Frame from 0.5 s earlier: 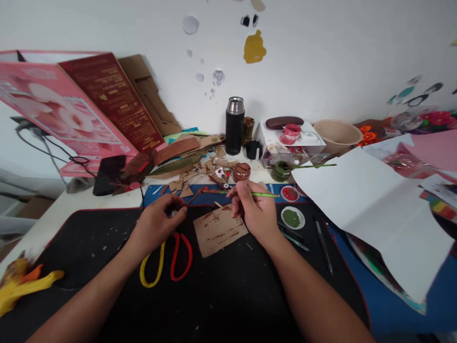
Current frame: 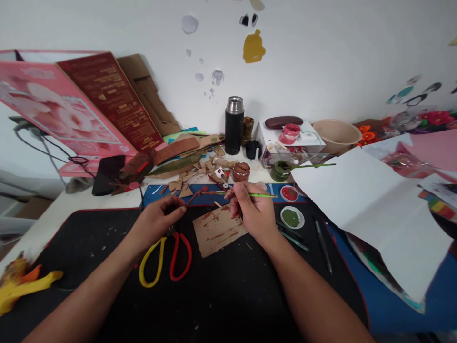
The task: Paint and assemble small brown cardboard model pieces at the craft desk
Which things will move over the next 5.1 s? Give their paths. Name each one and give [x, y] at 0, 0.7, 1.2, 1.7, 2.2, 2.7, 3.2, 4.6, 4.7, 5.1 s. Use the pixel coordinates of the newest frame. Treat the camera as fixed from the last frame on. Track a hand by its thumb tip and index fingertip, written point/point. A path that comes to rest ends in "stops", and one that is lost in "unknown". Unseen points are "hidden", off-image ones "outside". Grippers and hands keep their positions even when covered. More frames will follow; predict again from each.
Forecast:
green-handled paintbrush: [244, 194] [245, 191] [245, 192] [243, 193] [254, 189] [256, 188] [250, 193] [236, 202] stops
long thin brown-painted stick: [192, 198] [194, 199] [194, 198] [193, 199] [175, 183] [189, 180] [189, 155] [215, 142] stops
left hand: [188, 207]/[185, 209] [191, 210]/[187, 211] [190, 210]/[187, 211] [190, 210]/[186, 211] [171, 192]/[167, 193] [184, 186]/[181, 186] [181, 160]/[178, 162] [211, 138]/[198, 143] [210, 136]/[199, 143] [207, 138]/[199, 144]
right hand: [235, 182]/[227, 199] [239, 177]/[230, 196] [239, 178]/[230, 196] [236, 179]/[228, 197] [250, 173]/[238, 189] [255, 171]/[242, 188] [240, 180]/[230, 197] [224, 192]/[227, 210] [224, 193]/[226, 211] [222, 194]/[228, 213]

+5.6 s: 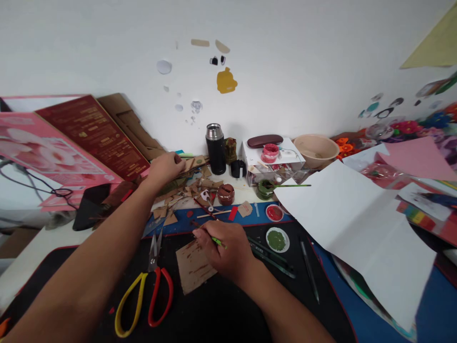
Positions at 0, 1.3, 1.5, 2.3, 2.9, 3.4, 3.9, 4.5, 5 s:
green-handled paintbrush: [213, 238] [243, 209] [240, 211] [227, 218] [227, 220] [219, 224] [221, 223] [221, 221] [224, 219]
short narrow cardboard strip: [197, 236] [197, 236] [196, 232] [188, 240] [173, 220] [177, 220] stops
left hand: [184, 163]/[180, 165] [199, 229]/[200, 230] [196, 229]/[196, 229] [190, 238]/[190, 237] [181, 220]/[180, 224] [187, 222]/[187, 225] stops
right hand: [196, 230]/[204, 246] [237, 193]/[228, 208] [232, 196]/[225, 210] [218, 204]/[213, 220] [219, 207]/[213, 221] [210, 214]/[206, 230] [213, 212]/[208, 226] [215, 210]/[209, 223] [219, 207]/[212, 220]

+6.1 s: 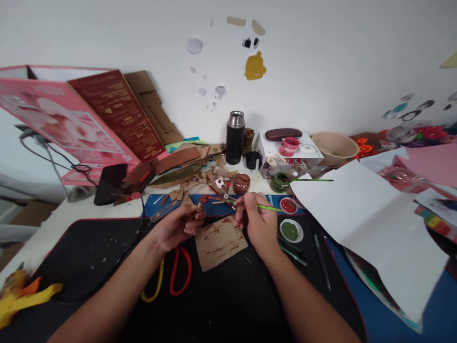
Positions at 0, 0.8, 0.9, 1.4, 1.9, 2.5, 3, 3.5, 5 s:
green-handled paintbrush: [248, 205] [247, 204] [250, 202] [241, 202] [233, 209] [237, 206] [236, 206] [236, 206] [240, 208]
short narrow cardboard strip: [200, 205] [202, 204] [204, 202] [207, 204] [212, 209] [217, 207] [215, 209] [216, 207] [201, 199]
left hand: [200, 207]/[196, 217] [203, 208]/[199, 218] [205, 210]/[201, 218] [206, 213]/[206, 209] [208, 215]/[209, 211] [207, 207]/[210, 201] [211, 210]/[208, 217] [211, 211]/[212, 210] [202, 200]/[198, 205]
right hand: [247, 191]/[236, 205] [247, 190]/[236, 204] [249, 188]/[238, 202] [230, 197]/[229, 204] [218, 208]/[217, 208] [222, 204]/[221, 206] [222, 204]/[222, 206] [222, 206]/[221, 206] [234, 203]/[224, 210]

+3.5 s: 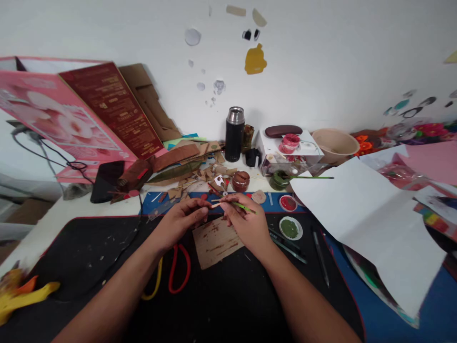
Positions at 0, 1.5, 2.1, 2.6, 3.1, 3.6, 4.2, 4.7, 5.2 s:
green-handled paintbrush: [235, 204] [239, 206] [246, 201] [246, 202] [247, 201] [246, 202] [240, 205] [242, 202] [245, 202]
short narrow cardboard strip: [215, 205] [200, 197] stops
left hand: [210, 209]/[211, 208] [200, 198]/[197, 203] [200, 199]/[197, 202] [200, 200]/[198, 202] [200, 201]/[197, 201] [199, 200]/[196, 202] [198, 197]/[195, 202] stops
right hand: [221, 204]/[220, 204] [233, 201]/[223, 208] [241, 193]/[230, 201] [241, 193]/[230, 201] [242, 192]/[231, 201] [239, 193]/[229, 203] [234, 198]/[224, 206] [236, 195]/[227, 204] [239, 193]/[229, 203]

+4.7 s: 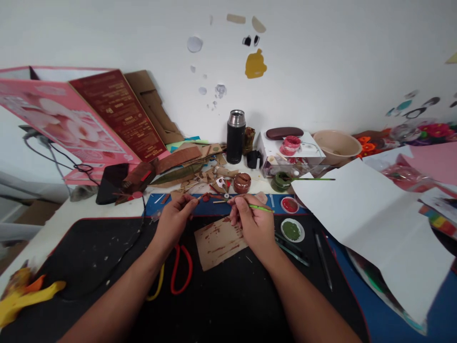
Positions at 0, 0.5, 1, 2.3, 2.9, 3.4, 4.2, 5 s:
short narrow cardboard strip: [202, 198] [202, 198] [205, 233] [224, 220] [217, 227] [217, 228] [201, 200] [202, 202]
left hand: [198, 199]/[196, 205] [198, 199]/[196, 203] [202, 231]/[202, 235] [212, 237]/[221, 227] [209, 238]/[210, 233] [209, 235]/[212, 233] [202, 207]/[199, 207] [204, 209]/[201, 209]

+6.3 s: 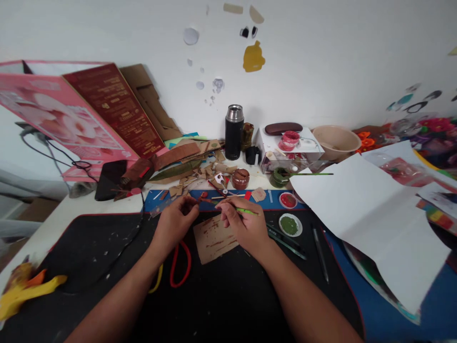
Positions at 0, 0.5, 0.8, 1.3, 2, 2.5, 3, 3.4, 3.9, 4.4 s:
green-handled paintbrush: [231, 208] [231, 208] [236, 203] [235, 204] [234, 206] [236, 204] [241, 201] [237, 201] [242, 198] [244, 197]
left hand: [199, 205]/[197, 205] [197, 207]/[196, 205] [197, 207]/[196, 205] [195, 207]/[194, 204] [199, 203]/[196, 204] [200, 204]/[191, 211] [195, 205]/[187, 211] [198, 204]/[187, 213] [199, 204]/[189, 213] [198, 202]/[196, 205]
right hand: [224, 203]/[215, 210] [222, 203]/[215, 211] [229, 198]/[220, 205] [227, 199]/[218, 206] [226, 200]/[218, 207] [228, 198]/[219, 206] [234, 193]/[224, 201] [229, 195]/[221, 204] [237, 188]/[229, 199] [239, 187]/[229, 199]

